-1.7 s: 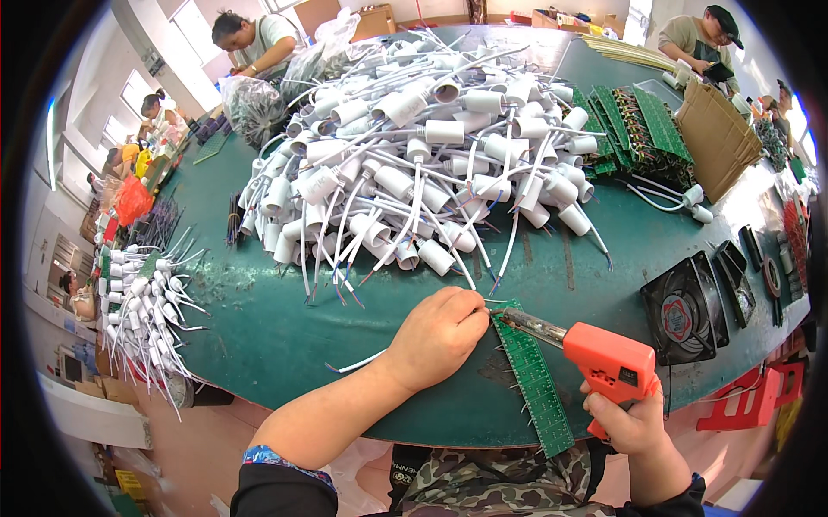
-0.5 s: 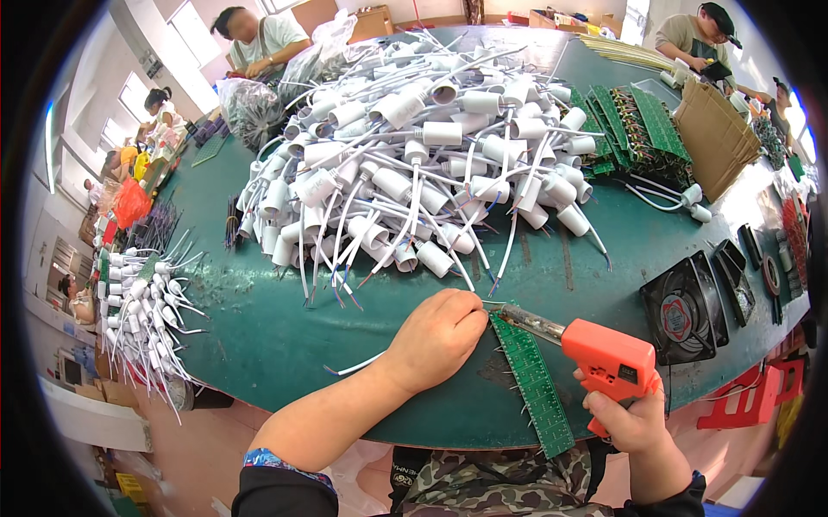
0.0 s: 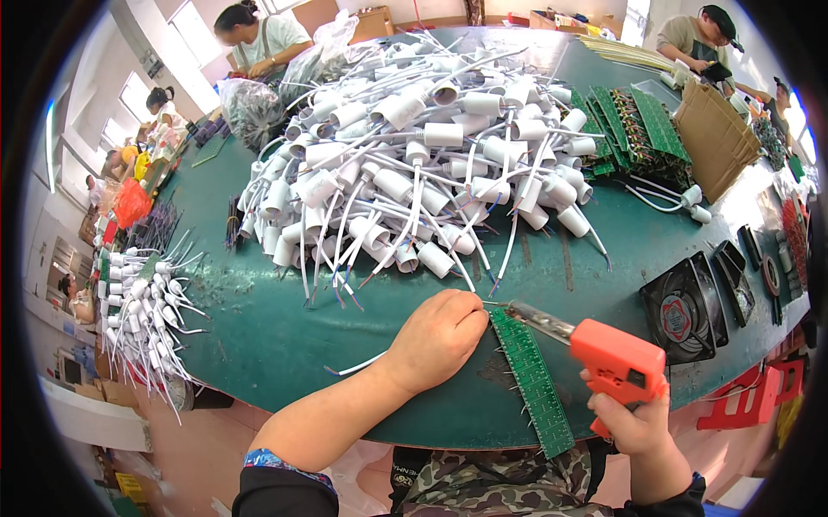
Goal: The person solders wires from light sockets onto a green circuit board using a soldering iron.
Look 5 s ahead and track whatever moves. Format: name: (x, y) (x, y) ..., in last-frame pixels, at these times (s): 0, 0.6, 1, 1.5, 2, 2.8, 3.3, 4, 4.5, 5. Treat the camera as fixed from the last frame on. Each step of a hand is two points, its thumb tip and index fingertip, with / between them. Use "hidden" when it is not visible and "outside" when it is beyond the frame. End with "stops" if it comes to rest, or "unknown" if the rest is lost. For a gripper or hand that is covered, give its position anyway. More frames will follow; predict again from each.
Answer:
orange soldering gun: (615, 357) (658, 360) (661, 363) (676, 366) (679, 375) (669, 389) (665, 389) (660, 390) (649, 378) (614, 372)
white light socket with cord: (376, 359) (377, 358) (374, 358) (406, 326) stops
white light socket with cord: (418, 154) (418, 154) (418, 154) (423, 157) (442, 286) (443, 366) (365, 355) (372, 359) (385, 353) (391, 350)
left hand: (478, 327)/(479, 320) (477, 327)/(483, 317) (476, 325)/(478, 318) (439, 194)/(425, 177) (396, 337)/(398, 322) (462, 379)/(474, 363) (456, 350)/(452, 341) (463, 353)/(465, 349) (476, 341)/(479, 338) (478, 333)/(486, 327)
right hand: (590, 407)/(596, 355) (637, 405)/(646, 356) (641, 409)/(648, 360) (654, 413)/(664, 361) (654, 422)/(666, 371) (645, 433)/(660, 382) (641, 433)/(651, 387) (638, 432)/(648, 386) (628, 425)/(635, 376) (599, 415)/(600, 381)

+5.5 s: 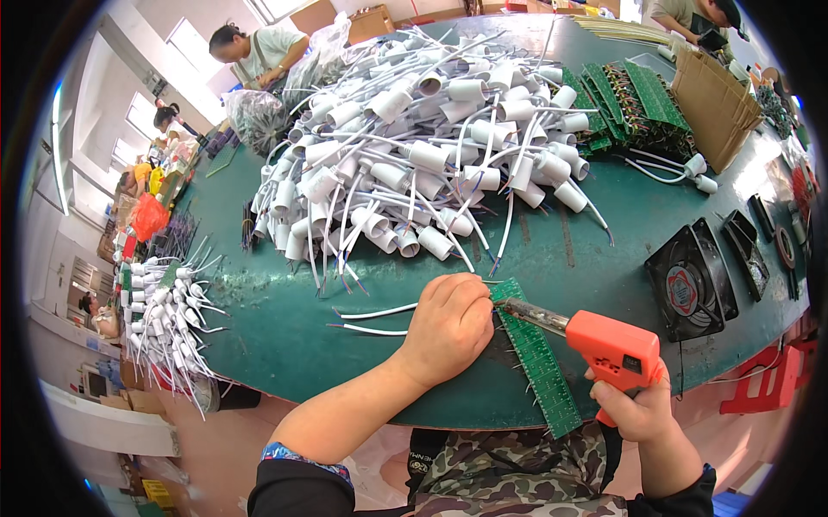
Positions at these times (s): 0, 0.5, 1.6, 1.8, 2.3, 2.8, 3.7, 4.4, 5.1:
orange soldering gun: (611, 345) (611, 346) (641, 348) (641, 347) (641, 347) (637, 349) (634, 351) (613, 350) (651, 352)
right hand: (597, 391)/(598, 358) (597, 390)/(599, 360) (622, 393)/(625, 347) (623, 394)/(625, 347) (624, 393)/(625, 348) (619, 395)/(626, 343) (616, 399)/(622, 345) (599, 394)/(600, 358) (630, 400)/(636, 363)

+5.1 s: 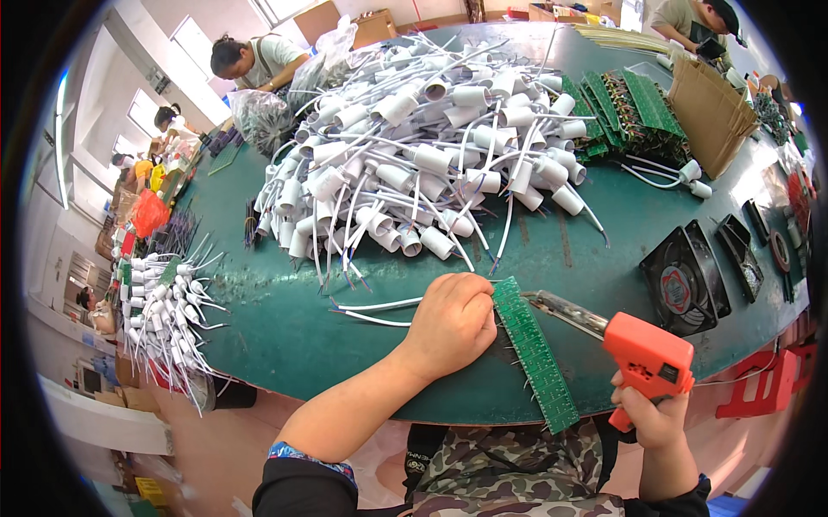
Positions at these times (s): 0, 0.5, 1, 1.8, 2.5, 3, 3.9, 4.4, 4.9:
orange soldering gun: (644, 349) hidden (792, 379) (611, 358) (602, 358) (602, 358) (608, 354) (605, 354) (645, 352)
left hand: (486, 311)/(485, 310) (468, 310)/(469, 309) (482, 309)/(481, 308) unknown
right hand: (625, 396)/(630, 360) (786, 357)/(795, 334) (768, 394)/(772, 362) (593, 400)/(599, 354) (586, 397)/(591, 363) (586, 398)/(591, 366) (591, 396)/(595, 356) (590, 392)/(593, 357) (620, 400)/(630, 354)

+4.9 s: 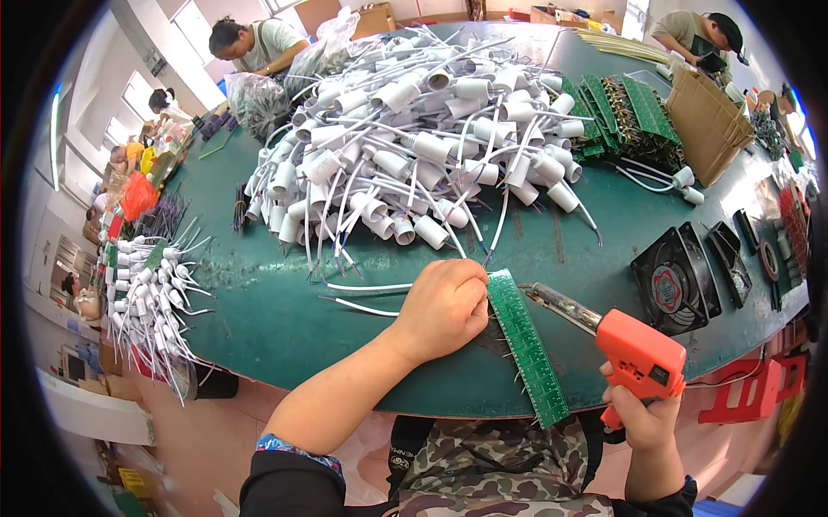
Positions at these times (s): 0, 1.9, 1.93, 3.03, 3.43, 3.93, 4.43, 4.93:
orange soldering gun: (638, 349) (780, 370) (787, 363) (729, 299) (749, 340) (706, 397) (704, 391) (704, 387)
white light socket with cord: hidden (383, 317) (382, 318) (386, 316) (389, 315) (459, 308) stops
white light socket with cord: (431, 231) (431, 231) (431, 231) (431, 231) (431, 231) (431, 231) (442, 232) (358, 341)
right hand: (613, 395)/(623, 350) (755, 426)/(739, 355) (766, 414)/(749, 354) (679, 311)/(735, 272) (709, 350)/(730, 335) (669, 427)/(667, 401) (666, 422)/(667, 395) (661, 423)/(665, 392)

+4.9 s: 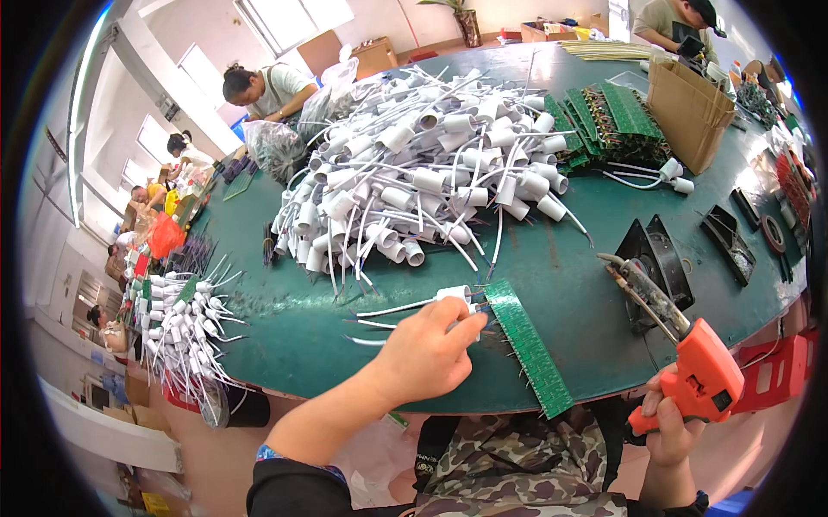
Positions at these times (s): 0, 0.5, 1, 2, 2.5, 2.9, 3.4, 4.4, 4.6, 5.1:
orange soldering gun: (704, 366) (700, 364) (703, 365) (631, 375) (623, 366) (610, 368) (600, 367) (610, 369) (622, 370) (605, 365)
white light socket with cord: (471, 311) (471, 311) (503, 299) stops
white light socket with cord: (376, 343) (344, 366) (364, 358) (403, 339) (410, 334) stops
left hand: (454, 344)/(479, 319) (428, 328)/(440, 293) (503, 281)/(519, 265) (485, 336)/(485, 328) (484, 333)/(487, 324) stops
right hand: (664, 405)/(666, 375) (661, 401)/(666, 369) (666, 400)/(668, 373) (609, 414)/(609, 382) (606, 403)/(604, 368) (593, 405)/(594, 374) (586, 400)/(585, 373) (592, 410)/(590, 383) (601, 411)/(604, 376) (586, 404)/(588, 377)

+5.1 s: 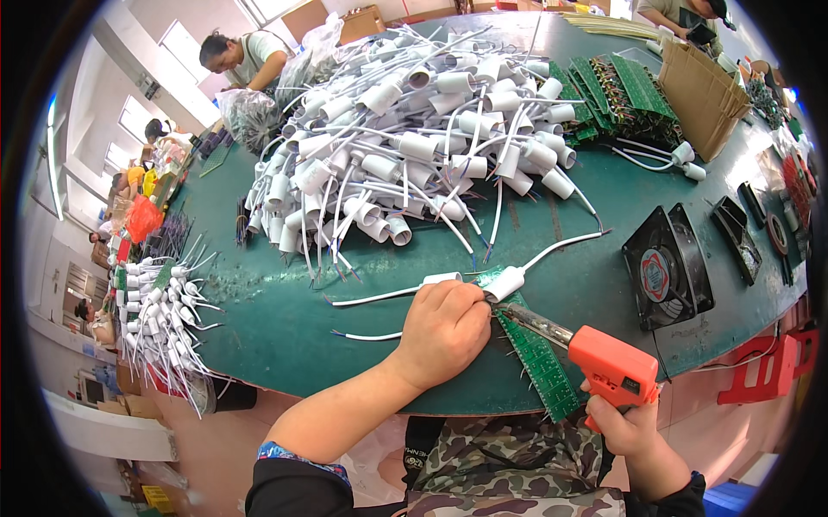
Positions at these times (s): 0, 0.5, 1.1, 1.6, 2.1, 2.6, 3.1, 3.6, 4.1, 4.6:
orange soldering gun: (611, 363) (607, 362) (607, 362) (634, 371) (638, 372) (638, 372) (641, 373) (633, 370) (615, 365) (611, 363)
right hand: (589, 406)/(592, 376) (588, 402)/(590, 379) (587, 401)/(590, 377) (611, 413)/(617, 370) (614, 414)/(621, 369) (613, 415)/(623, 367) (617, 416)/(626, 369) (610, 414)/(619, 366) (595, 406)/(598, 373) (592, 404)/(593, 374)

